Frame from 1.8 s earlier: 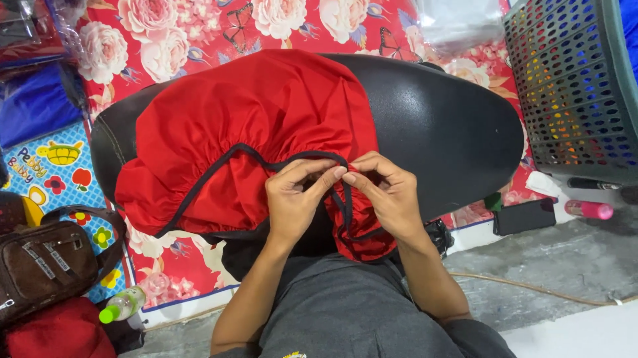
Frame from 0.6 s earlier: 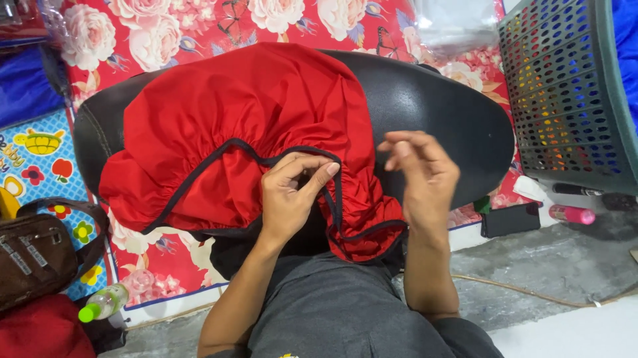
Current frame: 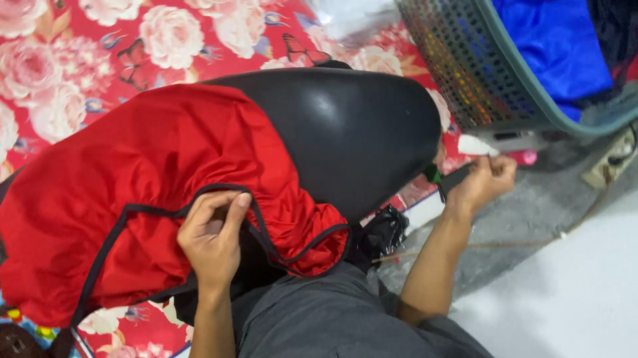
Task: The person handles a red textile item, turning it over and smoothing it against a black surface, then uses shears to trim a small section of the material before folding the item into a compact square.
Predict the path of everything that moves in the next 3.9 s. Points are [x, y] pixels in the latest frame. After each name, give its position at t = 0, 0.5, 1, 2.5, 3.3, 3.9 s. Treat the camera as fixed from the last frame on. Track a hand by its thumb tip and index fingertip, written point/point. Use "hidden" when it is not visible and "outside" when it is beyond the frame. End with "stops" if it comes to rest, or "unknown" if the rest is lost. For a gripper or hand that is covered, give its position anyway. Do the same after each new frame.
red seat cover with black trim: [159, 189] [191, 167] [198, 166] [128, 212] [122, 223] [120, 220]
pink-handled scissors: hidden hidden hidden hidden [499, 208] [294, 230]
left hand: [246, 192]/[242, 194] [238, 197]/[231, 198] [234, 201]/[227, 202] [216, 210]/[217, 208] [207, 224]/[211, 222] [216, 221]/[215, 212]
right hand: [478, 150]/[491, 160] [421, 166]/[418, 160] [422, 170]/[417, 168] [415, 178]/[419, 174] [523, 200]/[517, 200] [327, 265]/[324, 235]

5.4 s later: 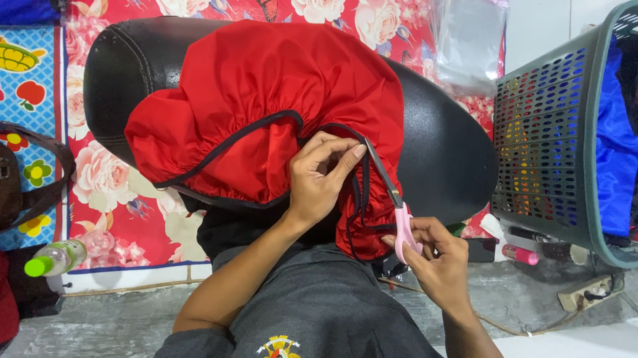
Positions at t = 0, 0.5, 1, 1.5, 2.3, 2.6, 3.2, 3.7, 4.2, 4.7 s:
red seat cover with black trim: [277, 107] [276, 106] [291, 109] [330, 110] [314, 100] [335, 118] [300, 107] [327, 94] [316, 105] [315, 120]
pink-handled scissors: [397, 204] [558, 190] [465, 240] [435, 242] [442, 241] stops
left hand: [361, 154]/[361, 146] [357, 152]/[358, 145] [364, 156]/[360, 148] [388, 174]/[386, 167] [281, 115]/[301, 92] [218, 104]/[228, 83] [242, 176]/[253, 131] [377, 122]/[389, 130] [325, 145]/[328, 142] [309, 120]/[307, 141]
right hand: [398, 246]/[403, 229] [520, 228]/[537, 218] [458, 258]/[458, 254] [426, 253]/[427, 251] [370, 224]/[396, 191] [468, 175]/[478, 163] [430, 153]/[444, 153] [442, 144]/[437, 155] [443, 151]/[443, 149] [439, 152]/[432, 166]

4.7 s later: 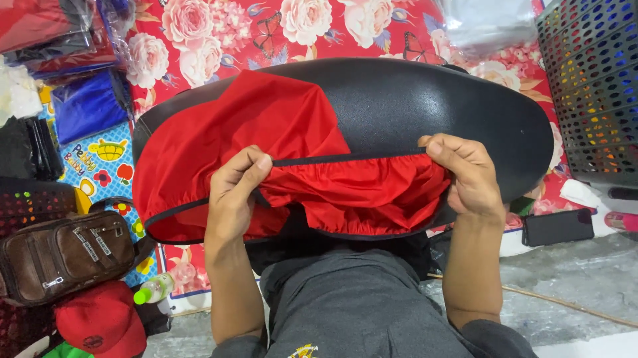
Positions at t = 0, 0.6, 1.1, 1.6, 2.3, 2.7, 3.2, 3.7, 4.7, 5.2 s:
red seat cover with black trim: [284, 154] [291, 153] [276, 146] [290, 149] [294, 161] [287, 164] [304, 161] [327, 162] [308, 164] [315, 166]
left hand: [269, 160]/[274, 177] [212, 160]/[227, 151] [354, 163]/[353, 150] [263, 159]/[275, 161] [262, 165]/[267, 189] [238, 166]/[255, 162] [128, 198]/[108, 182] [270, 225]/[235, 174] [253, 191]/[254, 193] [213, 170]/[224, 186]
right hand: [438, 144]/[432, 161] [440, 139]/[451, 151] [421, 149]/[442, 171] [428, 157]/[430, 163] [435, 141]/[429, 166] [414, 159]/[415, 155] [474, 119]/[477, 120] [434, 141]/[441, 132] [399, 170]/[395, 169] [423, 140]/[412, 155]

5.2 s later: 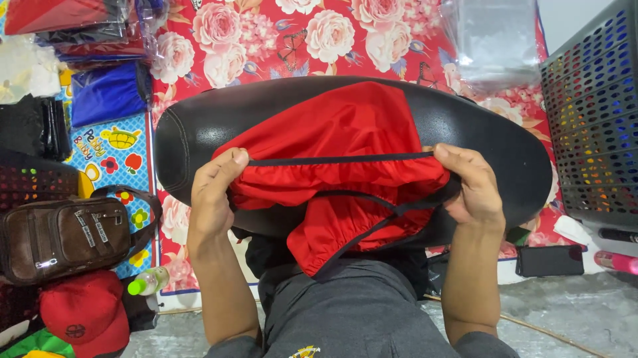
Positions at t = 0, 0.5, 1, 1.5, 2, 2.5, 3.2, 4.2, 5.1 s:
red seat cover with black trim: [339, 164] [343, 158] [316, 147] [317, 144] [328, 150] [330, 154] [332, 168] [330, 157] [342, 177]
left hand: [242, 158]/[250, 173] [198, 159]/[211, 154] [155, 169]/[151, 151] [288, 167]/[287, 149] [247, 165]/[245, 156] [265, 169]/[270, 178] [256, 158]/[265, 171] [327, 187]/[319, 168] [208, 163]/[205, 167]
right hand: [441, 150]/[429, 164] [431, 154]/[425, 153] [412, 156]/[415, 146] [429, 150]/[437, 143] [469, 150]/[477, 148] [438, 168]/[430, 170] [453, 152]/[444, 157] [437, 164]/[446, 162] [495, 151]/[503, 160]

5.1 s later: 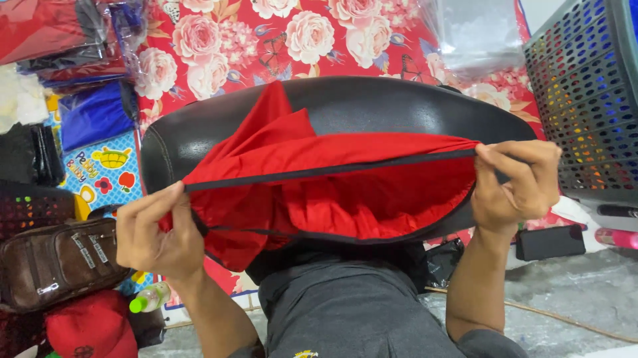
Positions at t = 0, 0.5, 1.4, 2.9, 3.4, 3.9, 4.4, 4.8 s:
red seat cover with black trim: [319, 184] [287, 195] [302, 202] [312, 171] [308, 166] [330, 169] [369, 208] [356, 161]
left hand: [186, 184]/[181, 188] [257, 210]/[260, 206] [202, 168]/[205, 157] [226, 130]/[226, 131] [224, 88]/[237, 95] [207, 104]/[227, 101] [400, 155]/[401, 119] [285, 76]/[289, 73]
right hand: [470, 143]/[477, 151] [402, 187]/[399, 180] [410, 136]/[408, 120] [450, 91]/[442, 95] [426, 109]/[404, 118] [437, 116]/[430, 117] [419, 133]/[438, 136] [425, 124]/[436, 125]

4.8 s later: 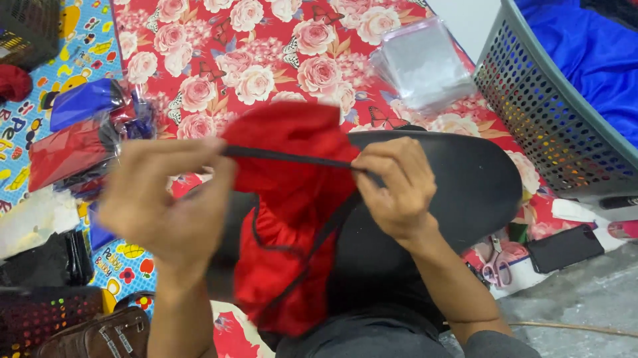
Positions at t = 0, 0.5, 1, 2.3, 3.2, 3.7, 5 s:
red seat cover with black trim: [289, 204] [321, 197] [337, 189] [358, 183] [348, 193] [337, 189] [286, 115]
left hand: [215, 147]/[208, 147] [193, 165]/[184, 167] [208, 159]/[197, 148] [241, 197]/[245, 208] [232, 196]/[238, 209] [221, 212]/[222, 198] [73, 190]/[58, 140]
right hand: [356, 159]/[357, 160] [400, 144]/[400, 135] [417, 174]/[398, 158] [414, 163]/[411, 168] [434, 165]/[429, 174] [402, 195]/[386, 181] [589, 73]/[599, 27]

